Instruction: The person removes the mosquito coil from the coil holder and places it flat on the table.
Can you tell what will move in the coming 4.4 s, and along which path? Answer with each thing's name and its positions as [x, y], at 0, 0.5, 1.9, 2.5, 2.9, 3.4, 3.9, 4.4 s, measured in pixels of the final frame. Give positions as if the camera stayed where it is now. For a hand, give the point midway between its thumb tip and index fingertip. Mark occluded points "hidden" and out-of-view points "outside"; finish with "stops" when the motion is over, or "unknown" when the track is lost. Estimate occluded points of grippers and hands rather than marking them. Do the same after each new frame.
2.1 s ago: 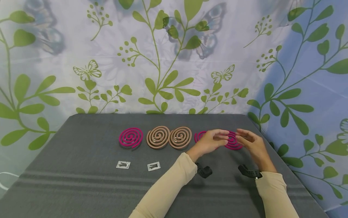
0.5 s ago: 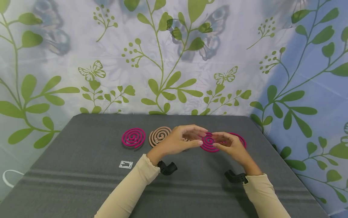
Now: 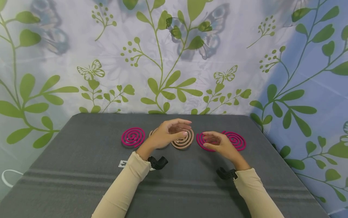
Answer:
tan spiral mosquito coil: [182, 137] [182, 137] [182, 137] [183, 137] [185, 134] [185, 129] [184, 129] [183, 136]
left hand: [191, 130] [180, 127] [176, 138] [177, 137] [177, 135] [175, 127] [175, 127] [174, 133]
right hand: [206, 139] [198, 136] [193, 140] [194, 138] [196, 135] [198, 131] [197, 130] [196, 137]

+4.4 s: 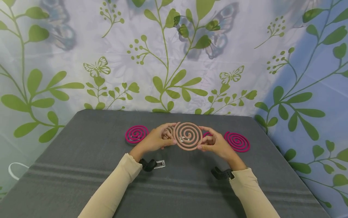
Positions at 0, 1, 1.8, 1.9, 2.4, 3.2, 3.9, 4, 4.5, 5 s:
tan spiral mosquito coil: [188, 136] [184, 154] [183, 160] stops
left hand: [179, 133] [176, 152] [174, 160] [174, 160] [174, 162] [173, 160] [170, 151] [170, 149] [163, 136] [159, 133]
right hand: [201, 137] [196, 154] [195, 160] [195, 161] [195, 162] [195, 159] [194, 155] [194, 154] [187, 144] [180, 135]

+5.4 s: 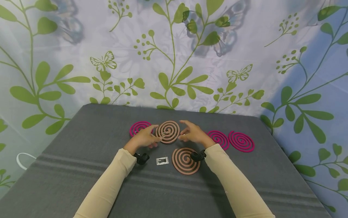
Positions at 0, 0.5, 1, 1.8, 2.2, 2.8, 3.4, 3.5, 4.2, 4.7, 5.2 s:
tan spiral mosquito coil: [168, 131] [168, 132] [168, 131] [168, 126] [169, 123] [175, 124] [186, 135] [188, 136] [201, 147] [208, 153] [213, 156]
left hand: [162, 132] [162, 134] [162, 133] [161, 128] [162, 124] [167, 122] [178, 132] [180, 133] [193, 145] [201, 150] [206, 153]
right hand: [181, 129] [178, 131] [178, 132] [178, 127] [180, 125] [187, 125] [198, 135] [200, 137] [212, 148] [220, 154] [225, 157]

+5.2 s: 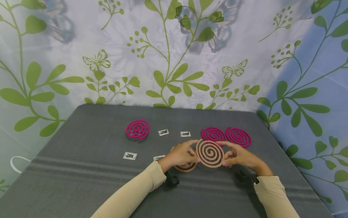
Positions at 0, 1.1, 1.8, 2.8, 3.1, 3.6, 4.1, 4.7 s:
left hand: [202, 151] [204, 157] [204, 158] [204, 157] [201, 154] [189, 143] [172, 130] [150, 119]
right hand: [222, 153] [225, 158] [225, 158] [223, 153] [218, 150] [209, 144] [196, 140] [179, 138]

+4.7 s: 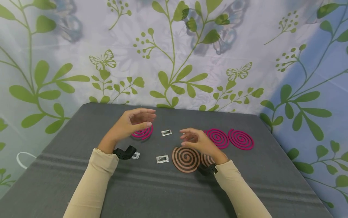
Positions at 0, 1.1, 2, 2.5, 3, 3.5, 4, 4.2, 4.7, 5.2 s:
pink spiral mosquito coil: [141, 129] [141, 129] [141, 129] [142, 129] [142, 128] [142, 127] [142, 124] [144, 124] [149, 124] [156, 124]
left hand: [155, 119] [132, 118] [133, 128] [133, 130] [134, 130] [134, 127] [135, 124] [138, 124] [143, 124] [150, 123]
right hand: [183, 139] [164, 131] [155, 128] [152, 130] [152, 129] [153, 127] [154, 124] [156, 125] [160, 125] [168, 125]

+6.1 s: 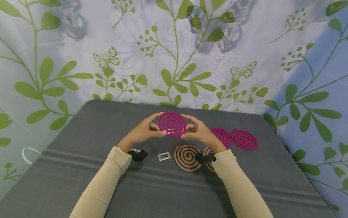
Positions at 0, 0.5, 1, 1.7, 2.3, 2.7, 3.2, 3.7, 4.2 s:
pink spiral mosquito coil: [172, 124] [179, 128] [188, 133] [200, 142] [212, 146] [222, 148] [234, 149] [241, 151] [246, 154]
left hand: [167, 123] [174, 127] [183, 132] [196, 141] [209, 145] [217, 146] [229, 148] [237, 150] [240, 155]
right hand: [183, 126] [190, 129] [199, 135] [211, 143] [224, 148] [233, 149] [245, 150] [254, 153] [259, 157]

